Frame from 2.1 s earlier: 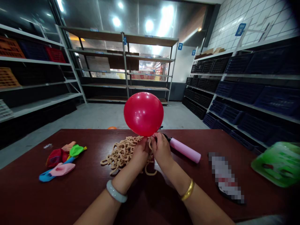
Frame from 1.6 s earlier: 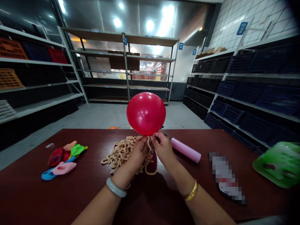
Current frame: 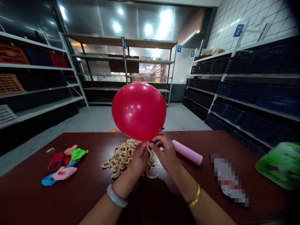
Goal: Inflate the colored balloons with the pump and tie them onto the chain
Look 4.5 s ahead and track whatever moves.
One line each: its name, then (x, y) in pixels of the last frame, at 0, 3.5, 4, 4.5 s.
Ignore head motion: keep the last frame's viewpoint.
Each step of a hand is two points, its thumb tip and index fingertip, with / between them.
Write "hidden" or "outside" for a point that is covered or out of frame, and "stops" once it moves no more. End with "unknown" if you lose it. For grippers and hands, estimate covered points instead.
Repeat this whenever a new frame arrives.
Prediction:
red balloon: (139, 111) hidden (104, 135) hidden
green balloon: (78, 154) (78, 154) (78, 154) (105, 133)
left hand: (152, 144)/(156, 143) (124, 136)/(129, 135) (109, 139)/(114, 137) (109, 136)/(105, 132)

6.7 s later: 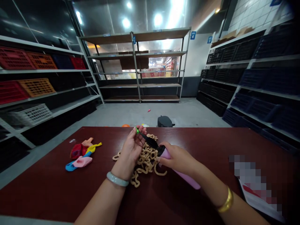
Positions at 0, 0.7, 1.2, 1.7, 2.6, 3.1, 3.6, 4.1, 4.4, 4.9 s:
green balloon: (137, 131) (144, 129) (137, 126) (134, 131) (141, 134) (123, 130) (127, 132) (109, 128) (121, 125) (114, 123)
pink and black hand pump: (172, 161) (174, 157) (176, 159) (177, 159) (170, 151) (159, 142) (160, 143) (161, 144) (161, 144) (156, 145)
left hand: (137, 129)/(138, 127) (148, 131)/(150, 130) (149, 132)/(143, 122) (145, 129)/(142, 123) (152, 133)/(152, 133) (126, 127)/(133, 127) (138, 128)/(138, 129) (122, 125)/(124, 127) (131, 128)/(136, 130) (127, 126)/(129, 129)
right hand: (159, 160)/(159, 147) (161, 155)/(162, 144) (162, 157)/(160, 146) (162, 157)/(161, 146) (161, 155)/(161, 142) (163, 151)/(162, 136) (163, 151)/(162, 136) (169, 151)/(163, 135) (166, 154)/(161, 136) (161, 156)/(156, 137)

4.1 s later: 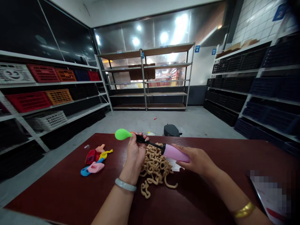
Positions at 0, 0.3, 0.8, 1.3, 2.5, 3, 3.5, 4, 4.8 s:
green balloon: (122, 134) (133, 132) (127, 131) (112, 130) (110, 129) (133, 134) (106, 131) (132, 134) (117, 131)
left hand: (135, 132)/(137, 135) (144, 135)/(148, 137) (140, 133)/(141, 137) (127, 131)/(130, 134) (127, 129)/(129, 133) (155, 138)/(155, 142) (127, 129)/(128, 133) (154, 139)/(155, 141) (138, 132)/(140, 136)
right hand: (180, 161)/(173, 144) (177, 163)/(172, 145) (173, 166)/(167, 146) (179, 167)/(172, 151) (173, 165)/(178, 157) (169, 162)/(175, 156) (172, 163)/(177, 156) (171, 162)/(176, 156) (175, 162)/(179, 155)

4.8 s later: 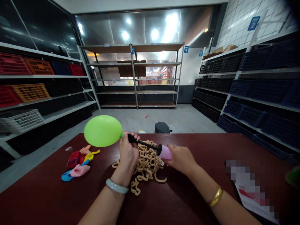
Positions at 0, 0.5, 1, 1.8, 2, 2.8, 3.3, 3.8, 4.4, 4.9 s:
green balloon: (103, 131) (118, 130) (88, 130) (113, 127) (89, 130) (120, 128) (100, 126) (116, 129) (83, 127) (112, 126)
left hand: (127, 131)/(129, 135) (141, 135)/(142, 139) (116, 128)/(118, 132) (136, 133)/(137, 138) (118, 129)/(121, 133) (143, 136)/(145, 139) (118, 129)/(120, 130) (143, 135)/(144, 138) (117, 129)/(117, 133) (138, 136)/(139, 139)
right hand: (164, 158)/(168, 151) (158, 159)/(164, 153) (164, 157)/(168, 150) (157, 160)/(163, 153) (160, 159)/(165, 151) (158, 157)/(164, 147) (163, 157)/(169, 148) stops

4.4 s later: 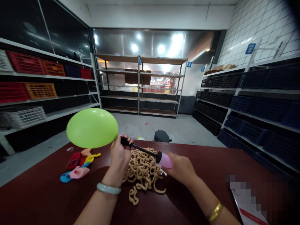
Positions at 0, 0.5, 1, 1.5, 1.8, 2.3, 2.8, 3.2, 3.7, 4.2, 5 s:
green balloon: (92, 128) (118, 130) (117, 127) (93, 127) (121, 129) (95, 131) (108, 129) (116, 132) (89, 129) (112, 130) (91, 124)
left hand: (123, 133)/(122, 137) (142, 141)/(142, 145) (141, 139)/(141, 143) (127, 134)/(128, 136) (148, 142)/(149, 144) (127, 134)/(128, 137) (138, 138)/(138, 141) (148, 143)/(148, 147) (123, 133)/(124, 136) (143, 141)/(144, 143) (122, 132)/(123, 135)

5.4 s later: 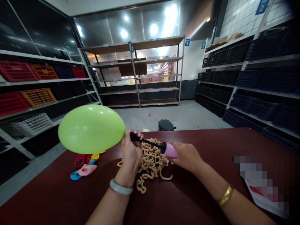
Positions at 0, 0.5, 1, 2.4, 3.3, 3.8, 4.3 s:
green balloon: (92, 129) (106, 127) (75, 127) (73, 135) (114, 127) (111, 123) (121, 115)
left hand: (129, 130)/(131, 132) (147, 135)/(148, 137) (119, 128)/(121, 129) (116, 129)/(120, 132) (145, 135)/(147, 138) (144, 134)/(145, 135) (149, 134)/(151, 135)
right hand: (169, 156)/(172, 147) (164, 157)/(169, 150) (167, 157)/(172, 149) (168, 158)/(172, 150) (164, 158)/(159, 141) (164, 157)/(159, 141) (166, 157)/(162, 141)

